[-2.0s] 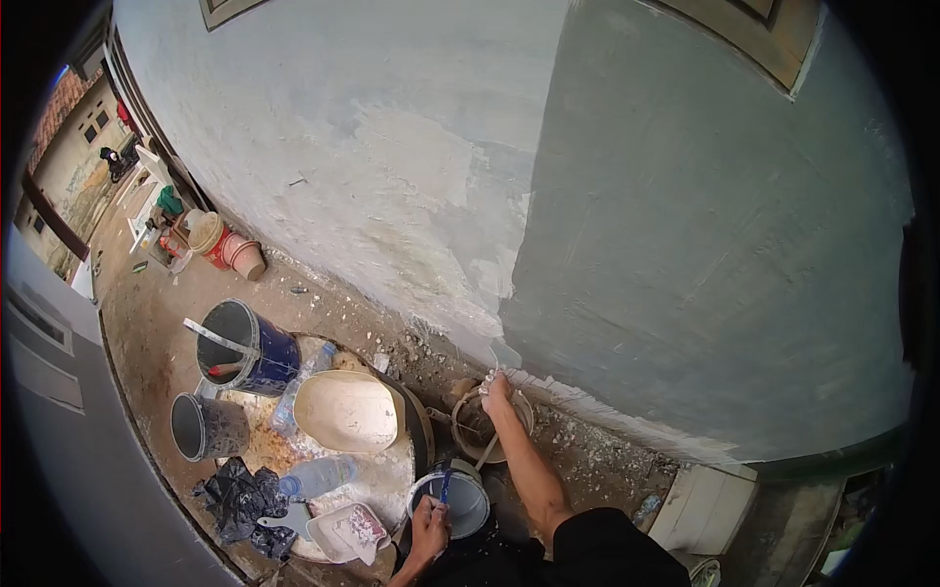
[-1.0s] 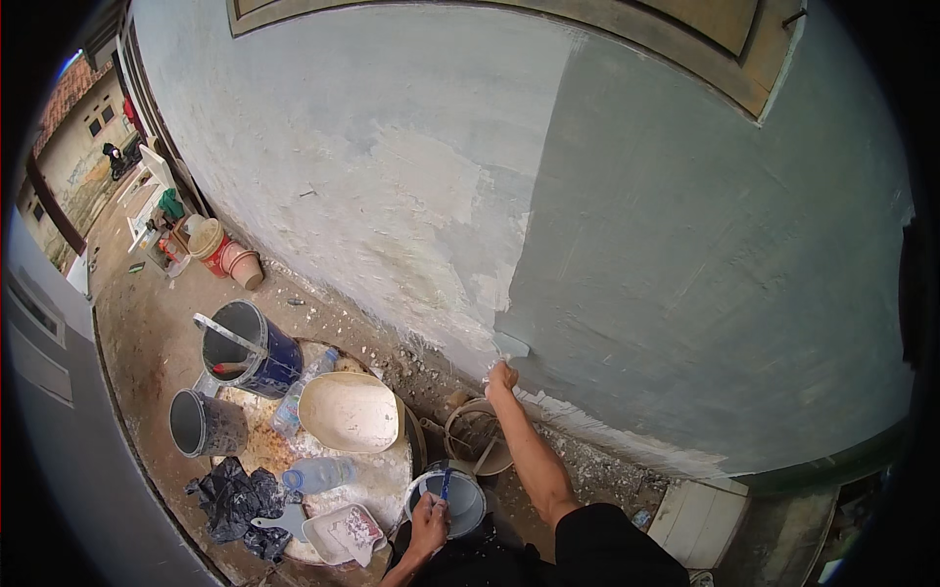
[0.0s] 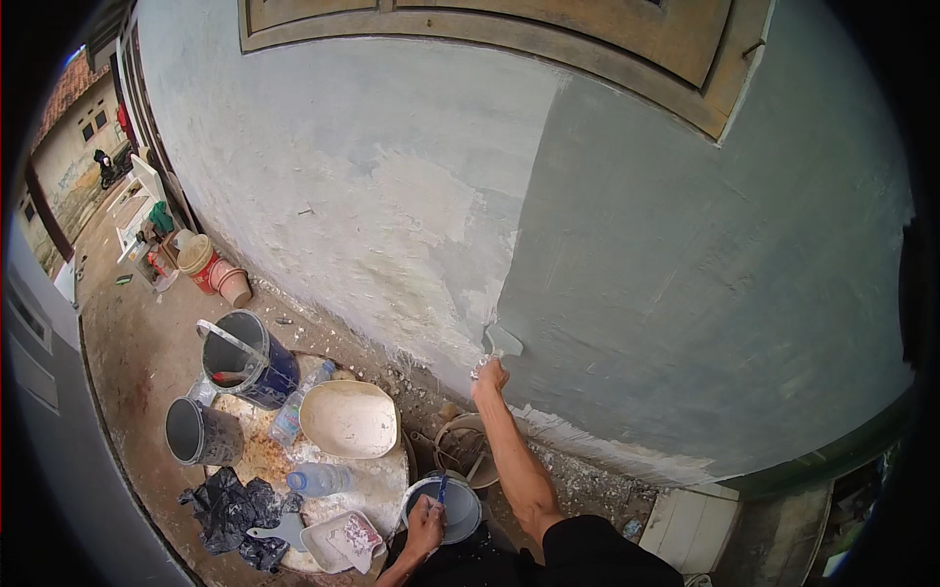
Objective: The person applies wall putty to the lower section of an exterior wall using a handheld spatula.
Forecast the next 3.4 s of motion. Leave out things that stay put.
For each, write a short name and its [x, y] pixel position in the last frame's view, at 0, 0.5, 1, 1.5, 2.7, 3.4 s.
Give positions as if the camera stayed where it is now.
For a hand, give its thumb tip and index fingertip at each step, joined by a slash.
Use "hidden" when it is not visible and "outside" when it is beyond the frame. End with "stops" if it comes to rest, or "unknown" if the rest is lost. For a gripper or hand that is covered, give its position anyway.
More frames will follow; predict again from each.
wide paintbrush with pale handle: [498, 348] [514, 334] [503, 347] [514, 369] [503, 541] outside
small paint pail with blue handle: [442, 509] [441, 508] [442, 510] [442, 511] [487, 550] outside
left hand: [437, 505]/[437, 512] [438, 507]/[438, 515] [436, 506]/[437, 514] [439, 507]/[440, 515] [500, 542]/[498, 544] outside
right hand: [493, 354]/[487, 357] [508, 354]/[499, 362] [499, 347]/[494, 349] [512, 385]/[506, 388] [508, 552]/[513, 548] outside

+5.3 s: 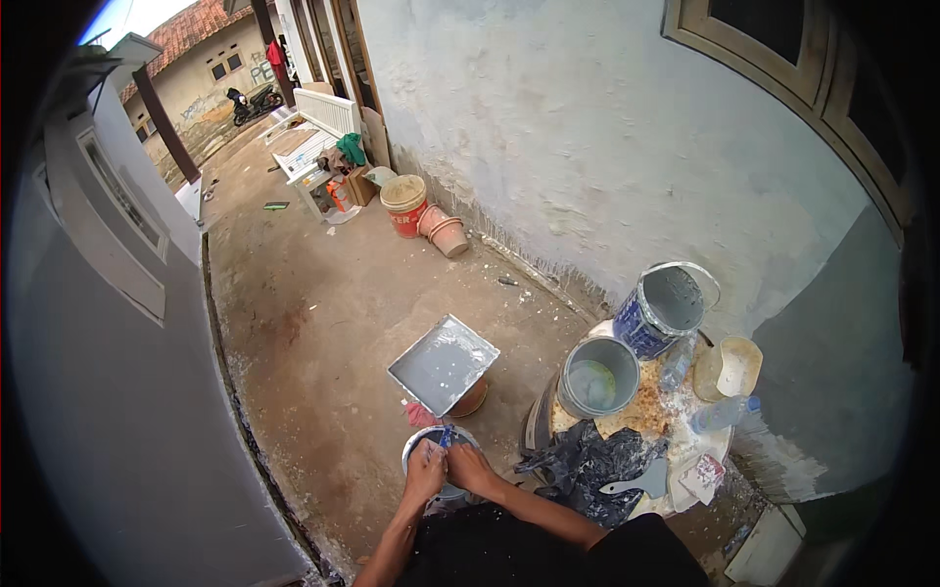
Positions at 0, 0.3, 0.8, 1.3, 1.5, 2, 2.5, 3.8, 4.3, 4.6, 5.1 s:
wide paintbrush with pale handle: [445, 452] [454, 381] [504, 318] [564, 279] [582, 267] [608, 243] [668, 239] [808, 282] [782, 332] [751, 338] [798, 294]
small paint pail with blue handle: [441, 459] [449, 379] [496, 313] [559, 275] [578, 272] [605, 251] [657, 210] [696, 264] stops
left hand: [441, 448]/[442, 455] [447, 369]/[444, 377] [503, 297]/[502, 302] [559, 261]/[560, 265] [577, 251]/[577, 255] [614, 238]/[612, 241] [670, 206]/[667, 209] [704, 255]/[702, 255] stops
right hand: [449, 462]/[451, 462] [459, 395]/[459, 396] [509, 329]/[516, 331] [567, 292]/[574, 296] [582, 279]/[591, 281] [614, 249]/[616, 255] [671, 242]/[666, 248] [816, 293]/[810, 296] [785, 338]/[780, 342] [753, 345]/[749, 350] [802, 304]/[800, 308]

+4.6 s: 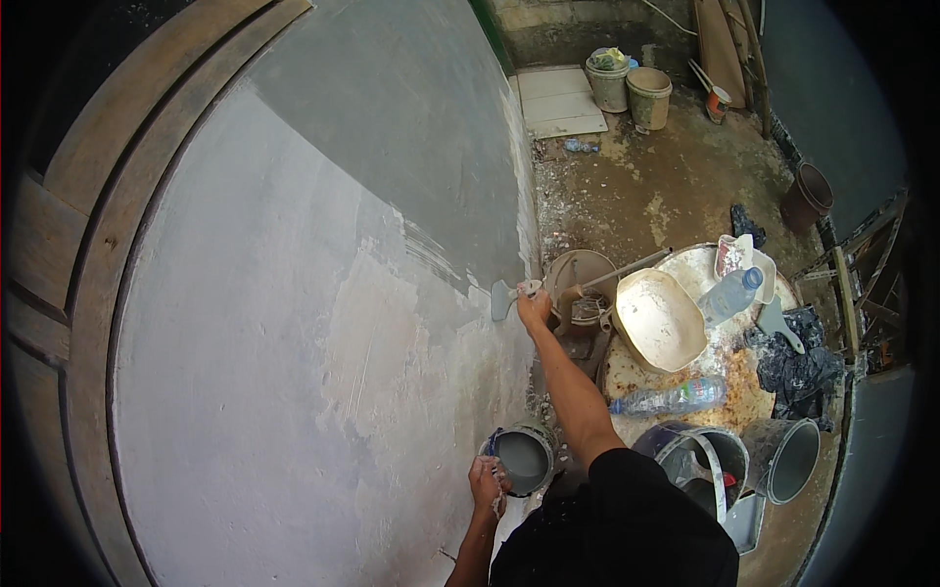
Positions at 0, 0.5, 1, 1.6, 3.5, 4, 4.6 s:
wide paintbrush with pale handle: [510, 295] [463, 254] [424, 199] [481, 294] [320, 116] [313, 102] [311, 96]
right hand: [521, 287]/[526, 288] [482, 239]/[484, 239] [455, 180]/[460, 184] [498, 282]/[503, 281] [382, 99]/[375, 105] [374, 92]/[369, 96] [370, 85]/[364, 91]

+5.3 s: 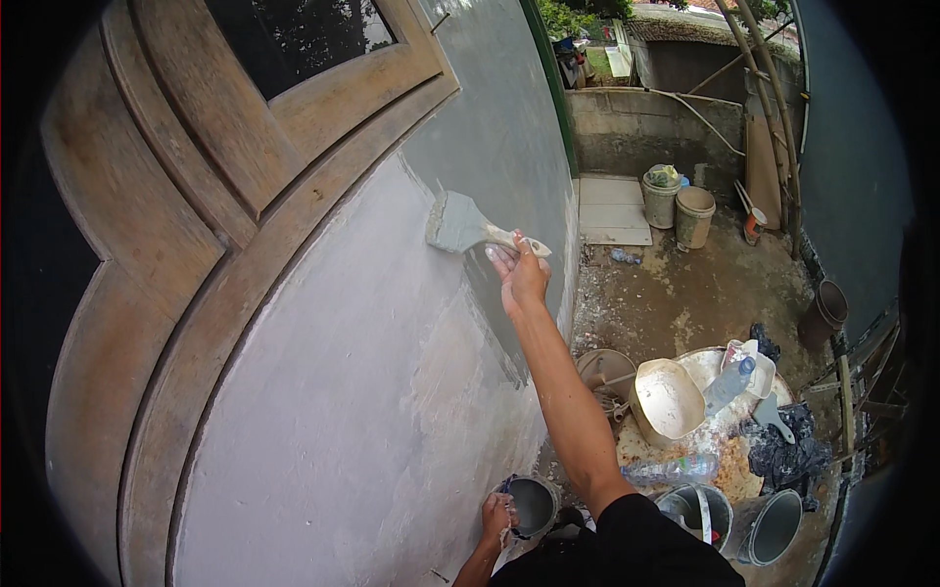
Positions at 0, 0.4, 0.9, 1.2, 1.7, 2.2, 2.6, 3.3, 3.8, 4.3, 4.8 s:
wide paintbrush with pale handle: [479, 230] [537, 339] [529, 476] [519, 485] [525, 485] [534, 482] [533, 477] [507, 287] [457, 198] [446, 180] [453, 169]
small paint pail with blue handle: [526, 505] [525, 503] [521, 493] [517, 499] [516, 492] [523, 490] [518, 486] [522, 497] stops
left hand: [504, 497]/[509, 498] [504, 491]/[506, 493] [497, 481]/[502, 484] [496, 482]/[500, 486] [492, 473]/[501, 478] [501, 473]/[504, 475] [495, 467]/[500, 472] [498, 481]/[504, 483] [498, 488]/[502, 491] stops
right hand: [519, 237]/[512, 236] [569, 334]/[566, 334] [528, 470]/[534, 463] [519, 483]/[524, 479] [530, 482]/[534, 477] [537, 481]/[544, 473] [540, 474]/[546, 469] [557, 277]/[552, 274] [507, 209]/[500, 206] [500, 190]/[495, 190] [503, 188]/[499, 186]

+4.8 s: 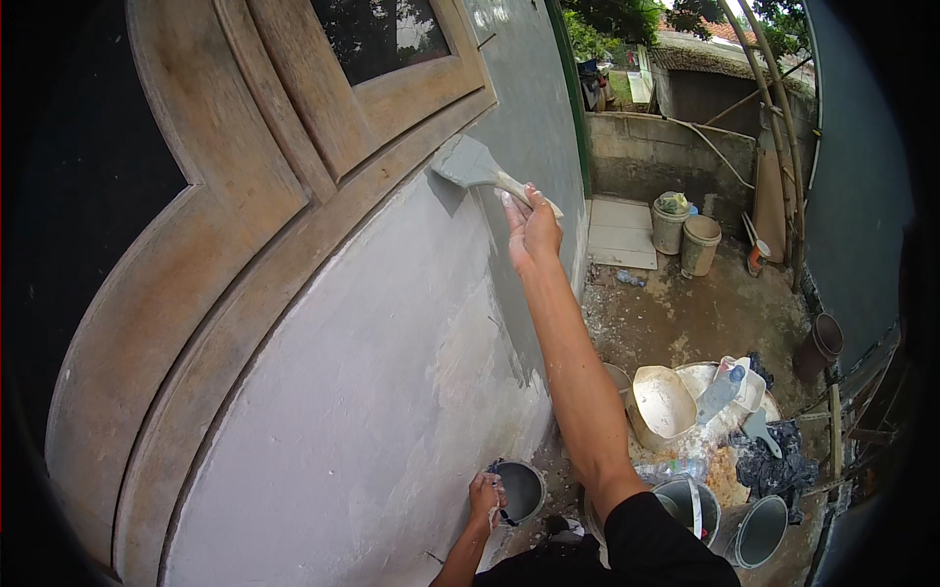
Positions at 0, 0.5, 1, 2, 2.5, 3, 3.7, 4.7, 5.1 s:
wide paintbrush with pale handle: [488, 172] [486, 187] [491, 197] [529, 304] [510, 289] [505, 243] [536, 308] [478, 219] [528, 394]
small paint pail with blue handle: [515, 490] [515, 494] [516, 494] [525, 492] [526, 498] [525, 504] [521, 515] stops
left hand: [492, 477]/[496, 479] [491, 479]/[495, 481] [494, 481]/[498, 483] [505, 482]/[510, 482] [502, 486]/[509, 489] [502, 493]/[509, 495] [500, 503]/[505, 507] stops
right hand: [530, 192]/[526, 191] [529, 207]/[524, 203] [532, 216]/[526, 213] [560, 316]/[556, 313] [543, 300]/[538, 298] [547, 256]/[541, 252] [568, 324]/[563, 319] [528, 237]/[521, 231] [551, 405]/[549, 403]

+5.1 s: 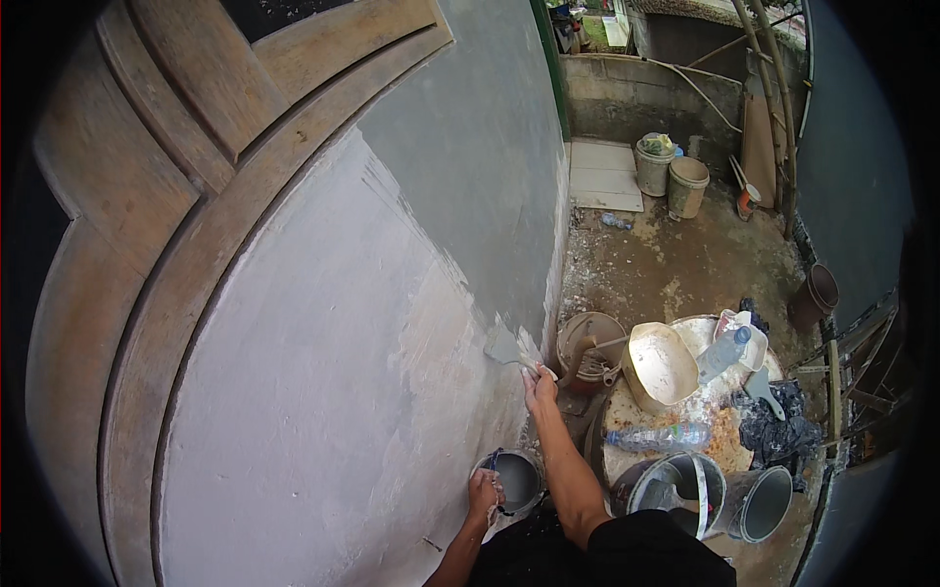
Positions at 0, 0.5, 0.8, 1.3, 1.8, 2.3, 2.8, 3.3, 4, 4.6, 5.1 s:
wide paintbrush with pale handle: [514, 354] [530, 403] [510, 478] [507, 478] [514, 473] [519, 453] [530, 438] [470, 187] [432, 153] [423, 162] [407, 168]
small paint pail with blue handle: [511, 481] [500, 476] [494, 490] [496, 501] [496, 484] [502, 468] [502, 462] [503, 468] stops
left hand: [491, 473]/[495, 476] [481, 462]/[485, 463] [480, 471]/[485, 474] [481, 478]/[486, 481] [479, 458]/[482, 462] [477, 441]/[480, 444] [476, 440]/[479, 442] [476, 446]/[480, 449] [476, 453]/[479, 455] stops
right hand: [539, 365]/[537, 362] [555, 386]/[559, 388] [517, 470]/[524, 468] [508, 479]/[515, 474] [520, 469]/[528, 463] [526, 446]/[535, 444] [540, 431]/[547, 428] [534, 182]/[528, 178] [491, 164]/[489, 162] [487, 177]/[483, 175] [471, 184]/[470, 181]

